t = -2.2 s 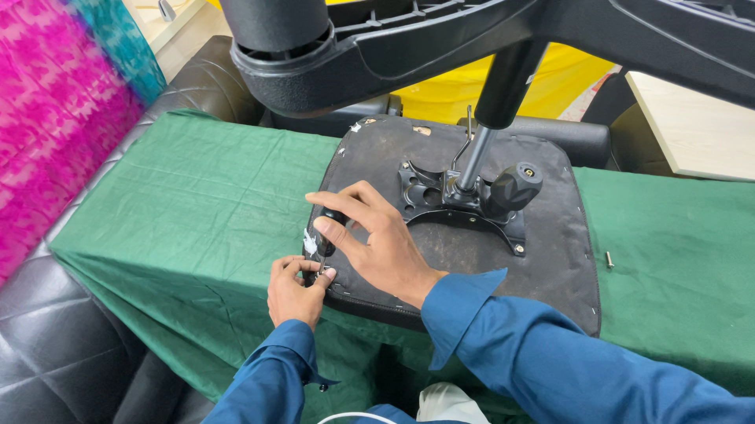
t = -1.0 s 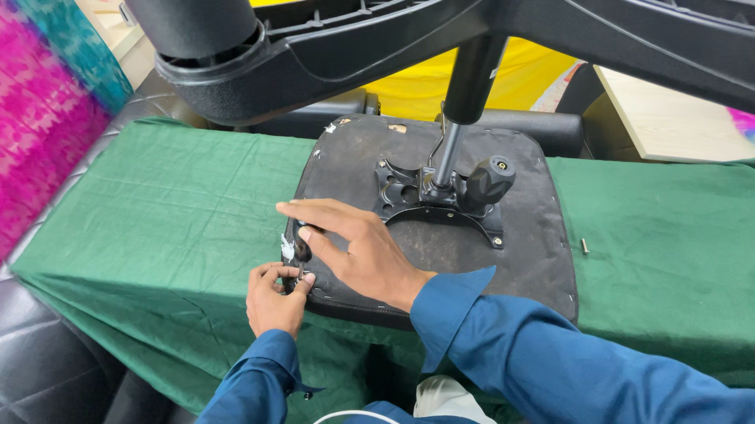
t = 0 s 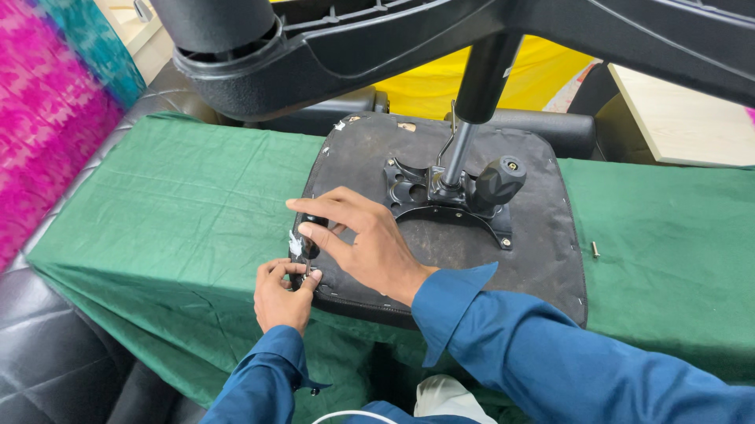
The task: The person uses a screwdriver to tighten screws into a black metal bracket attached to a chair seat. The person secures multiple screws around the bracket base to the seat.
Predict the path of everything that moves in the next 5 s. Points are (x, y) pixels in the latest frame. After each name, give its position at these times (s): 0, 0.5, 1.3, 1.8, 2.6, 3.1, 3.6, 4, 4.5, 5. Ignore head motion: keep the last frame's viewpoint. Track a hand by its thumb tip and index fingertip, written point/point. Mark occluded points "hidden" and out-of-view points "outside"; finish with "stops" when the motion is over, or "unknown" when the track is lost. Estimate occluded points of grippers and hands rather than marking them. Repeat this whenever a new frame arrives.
right hand: (307, 231)/(291, 203) (305, 235)/(291, 211) (318, 237)/(295, 200) (317, 235)/(296, 197) (320, 235)/(297, 202) (318, 238)/(290, 199) (306, 245)/(284, 215) (303, 239)/(282, 211) (316, 229)/(292, 194) (318, 232)/(294, 188)

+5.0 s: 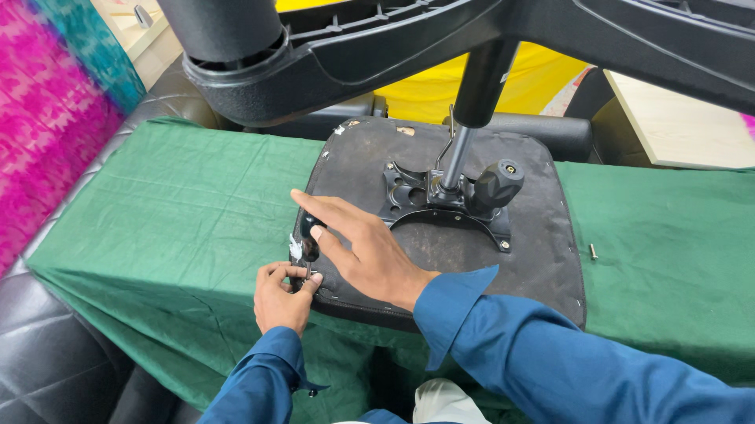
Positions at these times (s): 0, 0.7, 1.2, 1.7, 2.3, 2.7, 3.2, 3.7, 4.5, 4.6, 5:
right hand: (316, 234)/(293, 190) (309, 239)/(296, 209) (309, 240)/(291, 213) (319, 241)/(302, 199) (318, 243)/(297, 201) (313, 239)/(288, 202) (315, 242)/(296, 202) (305, 239)/(289, 210) (302, 237)/(279, 205) (296, 241)/(276, 210) (306, 235)/(287, 203)

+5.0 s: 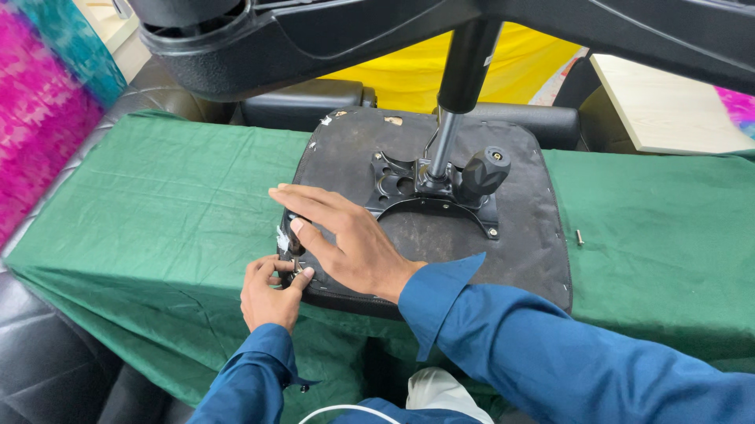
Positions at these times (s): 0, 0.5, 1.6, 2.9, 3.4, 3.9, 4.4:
black-handled screwdriver: (296, 240) (292, 238) (308, 236) (419, 239) stops
small silver screw: (579, 237) (579, 237) (579, 237) (579, 237) (579, 237) (595, 228) (594, 236)
left hand: (311, 273)/(293, 272) (307, 270)/(294, 272) (307, 270)/(293, 268) (392, 275)/(385, 260) (426, 272)/(416, 257) stops
right hand: (296, 225)/(275, 193) (286, 231)/(273, 198) (295, 232)/(304, 208) (490, 234)/(498, 237) (584, 251)/(592, 246) (585, 249)/(585, 238) (590, 248)/(595, 245)

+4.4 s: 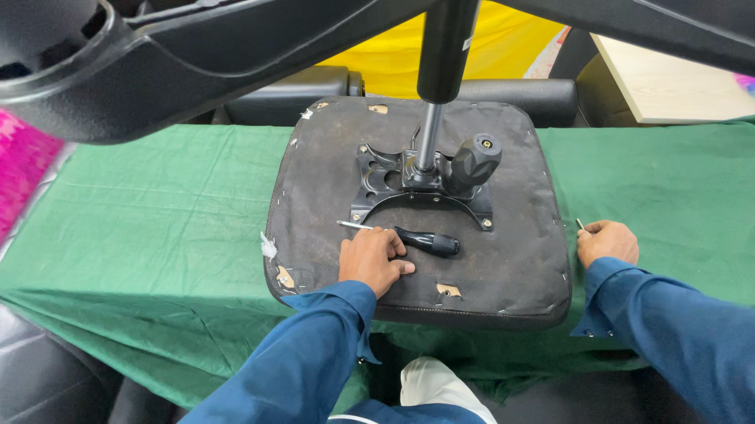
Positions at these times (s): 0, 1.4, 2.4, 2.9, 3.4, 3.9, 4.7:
black-handled screwdriver: (406, 237) (406, 237) (406, 237) (394, 235) (422, 189) (422, 212) (366, 233)
small silver screw: (580, 225) (356, 296) (350, 279) (347, 278) (344, 283) stops
left hand: (412, 271)/(401, 255) (349, 286)/(352, 266) (361, 280)/(347, 279) stops
right hand: (583, 231)/(589, 228) (370, 275)/(364, 270) (392, 235)/(396, 215) (417, 257)/(421, 229) (480, 170)/(467, 175) (448, 175)/(463, 170) (355, 207)/(375, 166)

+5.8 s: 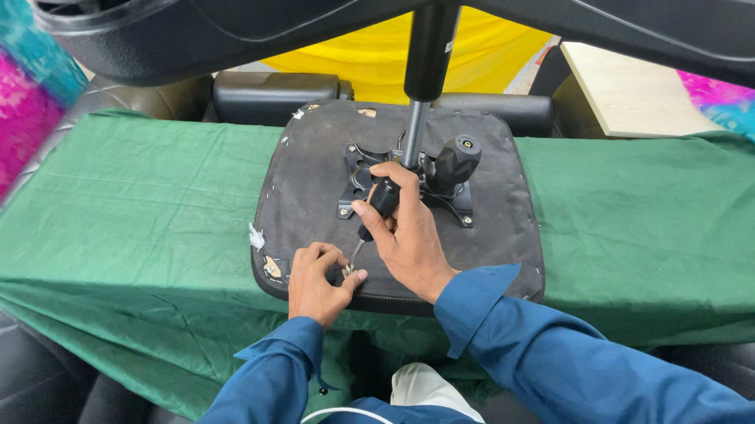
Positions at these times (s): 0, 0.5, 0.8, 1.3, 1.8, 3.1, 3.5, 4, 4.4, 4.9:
black-handled screwdriver: (369, 223) (364, 222) (365, 222) (362, 225) (365, 225) (361, 226) (361, 229) stops
left hand: (361, 278)/(344, 270) (363, 270)/(347, 270) (365, 271)/(351, 268) (367, 273)/(354, 270) (362, 273)/(350, 267) (364, 274)/(353, 271) (365, 279)/(356, 267) (357, 285)/(352, 255) stops
right hand: (358, 207)/(378, 168) (349, 211)/(366, 170) (348, 211)/(363, 170) (354, 216)/(352, 167) (367, 213)/(359, 165) (353, 215)/(349, 171) (351, 219)/(345, 179) (348, 218)/(342, 176) (347, 219)/(338, 184) (343, 223)/(336, 188)

